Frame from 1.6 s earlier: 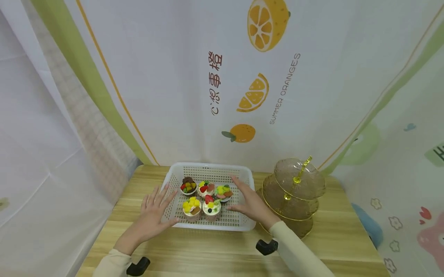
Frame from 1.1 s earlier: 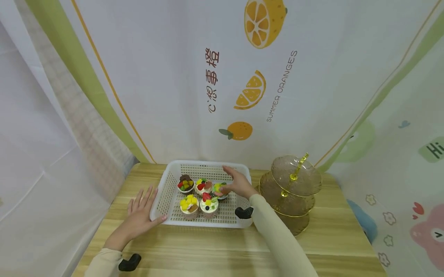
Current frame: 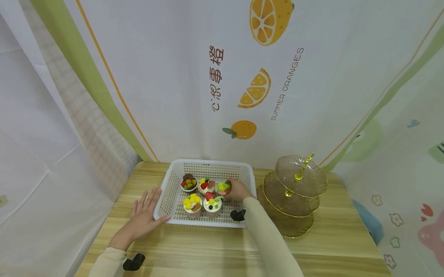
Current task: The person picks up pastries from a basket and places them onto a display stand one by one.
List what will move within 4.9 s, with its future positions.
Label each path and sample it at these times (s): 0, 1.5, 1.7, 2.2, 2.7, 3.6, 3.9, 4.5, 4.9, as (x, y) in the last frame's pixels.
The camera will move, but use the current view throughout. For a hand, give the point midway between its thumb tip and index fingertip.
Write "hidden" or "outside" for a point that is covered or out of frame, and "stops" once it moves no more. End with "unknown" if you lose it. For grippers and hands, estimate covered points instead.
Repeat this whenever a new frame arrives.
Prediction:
cupcake with yellow, green and pink toppings: (223, 189) (226, 173) (234, 178) (290, 180) (307, 177) stops
right hand: (220, 191) (223, 175) (231, 179) (289, 183) (308, 179) (306, 180) (306, 181) (321, 193) (269, 208)

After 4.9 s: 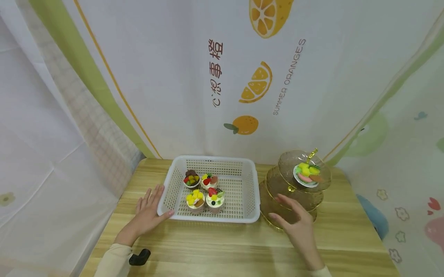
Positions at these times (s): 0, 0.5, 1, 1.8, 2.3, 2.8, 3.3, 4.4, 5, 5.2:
cream cupcake with strawberry and pink wafer: (210, 181) (210, 181) (210, 181) (209, 180) (210, 179) (210, 179) (214, 173) (238, 185) (281, 202) (287, 199)
right hand: (271, 204) (219, 171) (211, 177) (208, 180) (208, 181) (208, 180) (211, 174) (236, 186) (282, 206) (288, 203)

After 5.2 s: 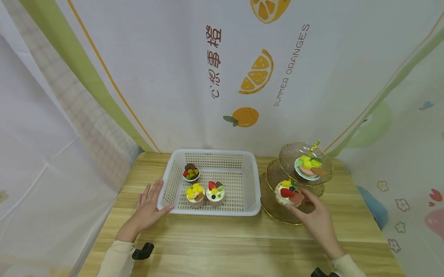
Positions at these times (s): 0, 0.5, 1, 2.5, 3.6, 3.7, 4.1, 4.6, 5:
cream cupcake with strawberry and pink wafer: (288, 193) (284, 184) (282, 180) stops
right hand: (289, 197) (282, 193) (277, 185) (274, 186) (225, 174) (218, 169) (200, 160) (194, 167) (191, 172)

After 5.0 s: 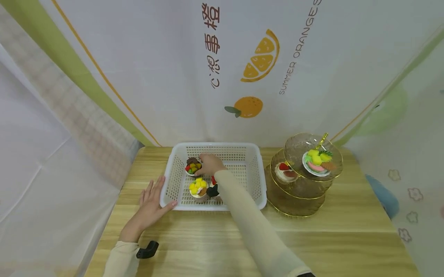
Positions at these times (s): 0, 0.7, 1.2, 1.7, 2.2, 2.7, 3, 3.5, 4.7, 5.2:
chocolate cupcake with mixed fruit: (194, 166) (194, 165) (197, 149) (207, 153) (231, 175) (272, 199) (301, 200) (322, 193) (321, 179) (322, 180)
right hand: (192, 167) (191, 170) (194, 152) (205, 155) (229, 177) (271, 200) (301, 203) (321, 195) (314, 177) (315, 177)

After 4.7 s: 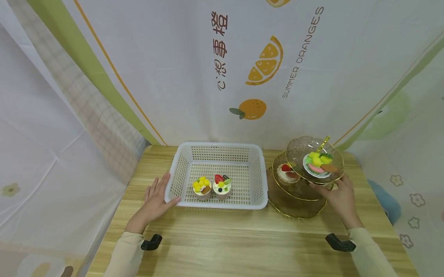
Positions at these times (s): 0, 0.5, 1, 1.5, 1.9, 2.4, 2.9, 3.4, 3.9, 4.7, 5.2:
cream cupcake with strawberry, kiwi and blueberry: (222, 185) (222, 185) (222, 185) (222, 185) (222, 185) (222, 185) (222, 185) (222, 184) (221, 176) (233, 165) (256, 179)
left hand: (171, 186) (170, 186) (170, 186) (175, 182) (176, 178) (173, 183) unknown
right hand: (314, 179) (316, 178) (327, 193) (254, 191) (224, 173) (220, 180) (219, 186) (220, 185) (220, 176) (231, 167) (256, 182)

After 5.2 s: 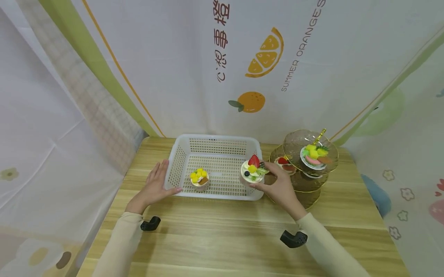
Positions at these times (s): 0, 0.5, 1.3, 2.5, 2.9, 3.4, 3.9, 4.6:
cream cupcake with strawberry, kiwi and blueberry: (253, 171) (274, 197) (282, 200) (280, 184) (278, 180) (276, 180) (276, 181) (278, 183)
right hand: (253, 174) (273, 201) (282, 204) (280, 190) (277, 180) (276, 180) (275, 183) (277, 185)

